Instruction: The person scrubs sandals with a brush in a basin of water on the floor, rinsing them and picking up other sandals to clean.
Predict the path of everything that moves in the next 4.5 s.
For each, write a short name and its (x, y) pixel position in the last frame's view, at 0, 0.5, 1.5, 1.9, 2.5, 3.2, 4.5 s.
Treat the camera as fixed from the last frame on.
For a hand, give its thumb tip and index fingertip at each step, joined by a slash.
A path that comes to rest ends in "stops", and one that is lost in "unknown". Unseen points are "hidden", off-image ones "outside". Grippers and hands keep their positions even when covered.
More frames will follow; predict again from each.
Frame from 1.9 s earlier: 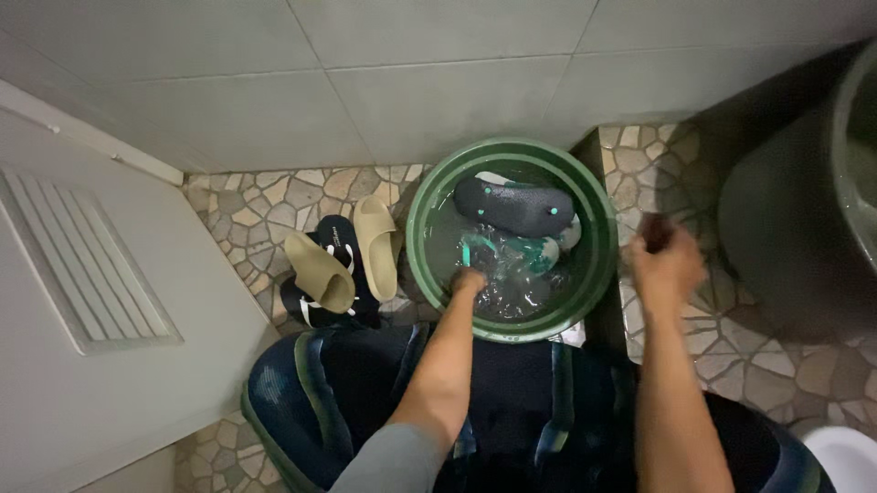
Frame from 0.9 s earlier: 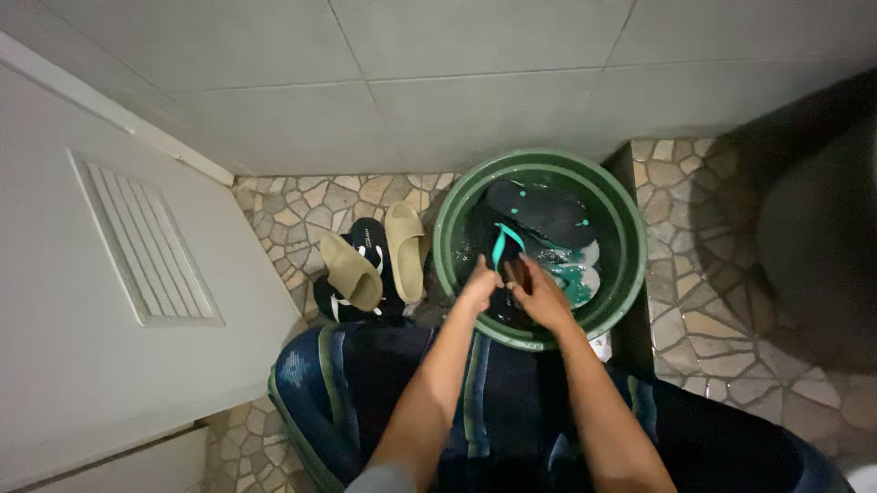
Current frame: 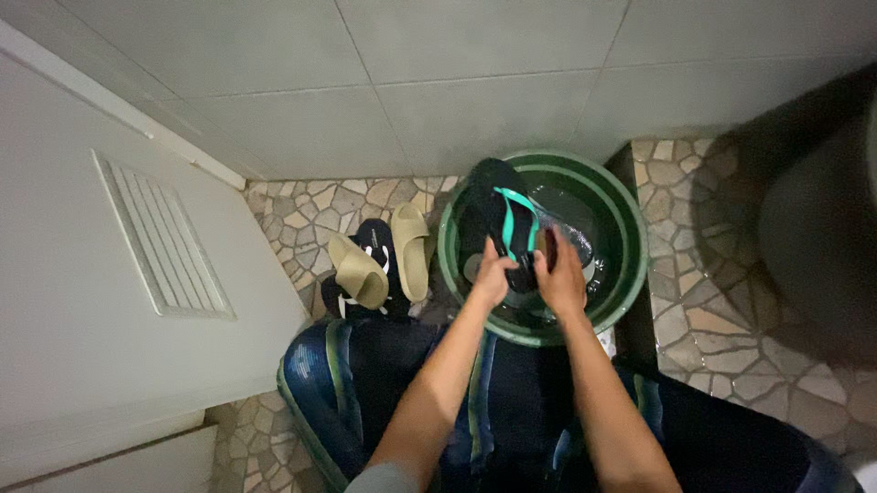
black flip-flop with teal straps: (506, 219) (502, 212) (475, 205) (483, 208) (480, 209) (463, 208) (513, 267)
brown scrub brush: (547, 248) (528, 258) (529, 253) (536, 250) (537, 252) (527, 255) (585, 253)
left hand: (510, 261)/(490, 230) (510, 256)/(498, 224) (489, 246)/(473, 213) (503, 245)/(483, 222) (497, 242)/(481, 220) (479, 232)/(470, 219) (502, 276)/(500, 246)
right hand: (536, 252)/(557, 224) (520, 265)/(539, 235) (517, 259)/(532, 228) (524, 255)/(543, 228) (524, 256)/(543, 227) (517, 263)/(532, 232) (584, 249)/(598, 240)

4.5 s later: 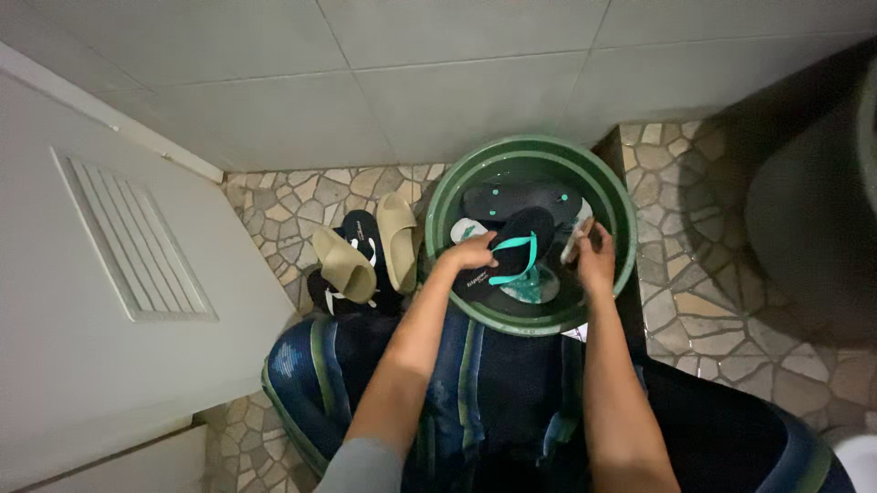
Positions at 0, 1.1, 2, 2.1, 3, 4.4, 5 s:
black flip-flop with teal straps: (507, 252) (518, 267) (513, 239) (514, 234) (517, 216) (513, 232) (526, 233)
brown scrub brush: (580, 238) (545, 270) (565, 243) (564, 240) (581, 222) (529, 229) (581, 225)
left hand: (496, 262)/(494, 231) (511, 290)/(515, 250) (507, 256)/(517, 238) (506, 249)/(519, 233) (501, 220)/(483, 193) (501, 231)/(500, 217) (503, 239)/(503, 224)
right hand: (579, 234)/(593, 225) (534, 268)/(558, 257) (554, 252)/(574, 233) (554, 248)/(576, 228) (562, 228)/(593, 205) (514, 239)/(537, 202) (570, 223)/(595, 197)

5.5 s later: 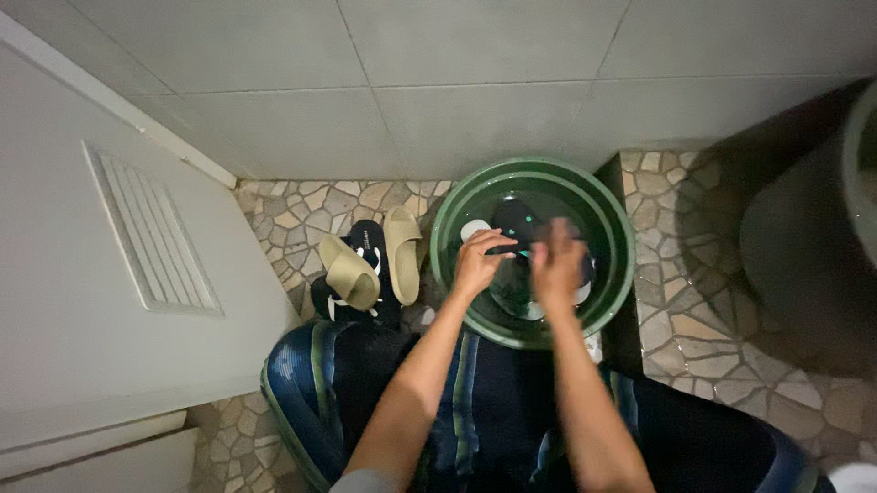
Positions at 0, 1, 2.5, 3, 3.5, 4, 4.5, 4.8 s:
black flip-flop with teal straps: (523, 253) (512, 255) (531, 256) (541, 260) (519, 282) (518, 284) (522, 270) (534, 258)
brown scrub brush: (552, 244) (537, 252) (599, 256) (598, 253) (554, 259) (546, 261) (560, 262) (565, 260)
left hand: (510, 257)/(511, 241) (502, 255)/(504, 242) (492, 260)/(489, 247) (506, 268)/(506, 251) (498, 280)/(510, 261) (499, 275)/(505, 262) (527, 262)/(514, 249) (541, 254)/(523, 233)
right hand: (539, 245)/(560, 217) (522, 257)/(541, 225) (613, 249)/(616, 236) (617, 245)/(616, 232) (545, 260)/(559, 239) (536, 268)/(547, 248) (556, 257)/(570, 241) (575, 251)/(581, 238)

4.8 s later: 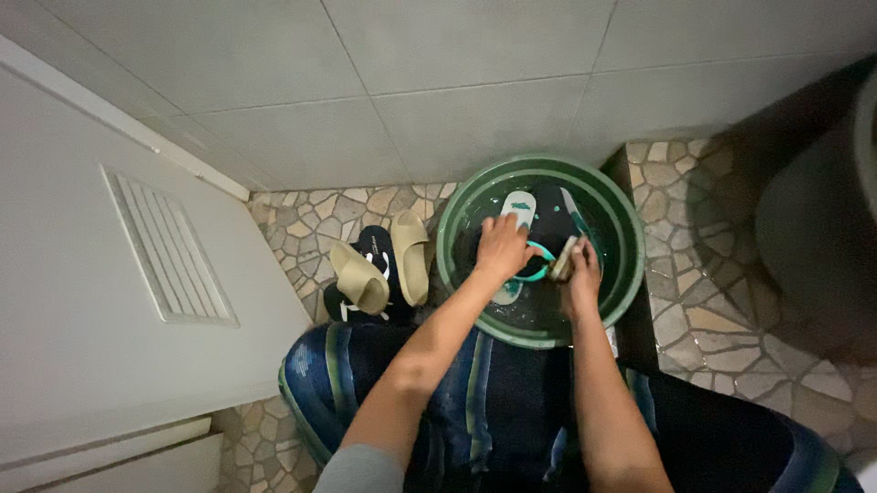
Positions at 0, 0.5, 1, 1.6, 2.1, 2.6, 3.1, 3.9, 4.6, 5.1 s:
black flip-flop with teal straps: (533, 256) (538, 242) (538, 240) (526, 246) (536, 256) (538, 254) (530, 247) (530, 254) (522, 240) (531, 240)
brown scrub brush: (566, 257) (572, 244) (570, 240) (538, 241) (570, 243) (589, 241) (555, 239) (565, 243) (546, 239) (568, 242)
left hand: (540, 251)/(521, 231) (536, 239)/(519, 225) (531, 243)/(529, 230) (523, 249)/(524, 233) (526, 258)/(530, 244) (524, 259)/(530, 246) (517, 252)/(523, 235) (518, 251)/(526, 238) (502, 247)/(510, 233) (512, 247)/(513, 235)
right hand: (575, 248)/(581, 235) (585, 241)/(595, 222) (574, 240)/(587, 212) (540, 243)/(554, 213) (555, 243)/(565, 216) (581, 232)/(594, 211) (542, 239)/(559, 208) (556, 234)/(568, 208) (538, 240)/(555, 211) (565, 233)/(574, 212)

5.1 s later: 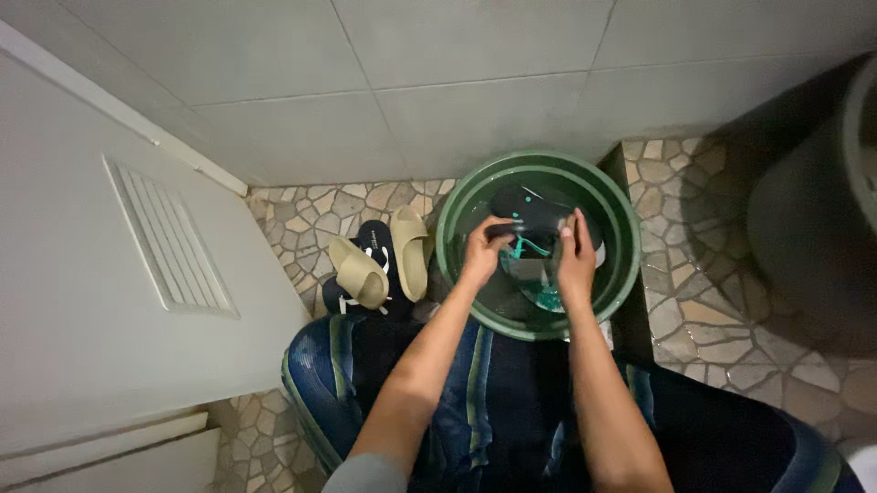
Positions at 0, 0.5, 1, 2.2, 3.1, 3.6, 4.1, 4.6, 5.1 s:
black flip-flop with teal straps: (530, 234) (521, 234) (510, 238) (520, 239) (518, 259) (508, 270) (505, 278) (504, 237) (514, 224)
brown scrub brush: (569, 236) (567, 232) (568, 239) (562, 229) (576, 249) (530, 271) (525, 275) (530, 250) (557, 221)
left hand: (511, 241)/(513, 229) (498, 231)/(499, 231) (483, 230)/(486, 224) (498, 233)/(503, 228) (494, 246)/(489, 241) (502, 260)/(492, 268) (495, 265)/(478, 259) (496, 232)/(477, 211) (499, 224)/(486, 207)
right hand: (566, 226)/(574, 206) (561, 231)/(576, 211) (560, 235)/(576, 217) (553, 227)/(568, 210) (576, 236)/(588, 226) (521, 272)/(528, 251) (514, 277)/(526, 255) (522, 259)/(533, 226) (548, 218)/(569, 186)

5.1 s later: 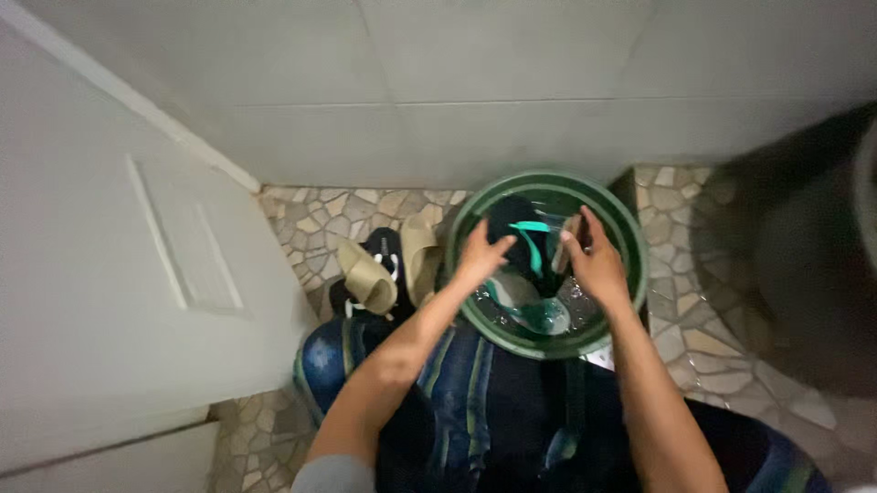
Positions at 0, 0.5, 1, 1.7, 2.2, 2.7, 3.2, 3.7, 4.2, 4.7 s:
black flip-flop with teal straps: (523, 242) (536, 259) (535, 274) (537, 273) (537, 271) (536, 269) (535, 263) (536, 260) (528, 246) (534, 246)
brown scrub brush: (569, 242) (556, 232) (545, 235) (555, 234) (570, 232) (574, 235) (560, 232) (586, 237) (585, 235) (569, 242)
left hand: (509, 242)/(497, 224) (530, 262)/(520, 223) (528, 273)/(522, 232) (526, 270)/(525, 230) (529, 264)/(531, 229) (527, 267)/(534, 230) (522, 261)/(527, 225) (524, 262)/(533, 229) (524, 241)/(530, 218) (522, 244)/(528, 227)
right hand: (560, 239)/(582, 210) (550, 232)/(579, 190) (539, 242)/(567, 208) (558, 232)/(579, 217) (568, 229)/(587, 215) (575, 229)/(596, 220) (561, 232)/(583, 214) (584, 229)/(608, 216) (580, 231)/(610, 195) (570, 237)/(587, 201)

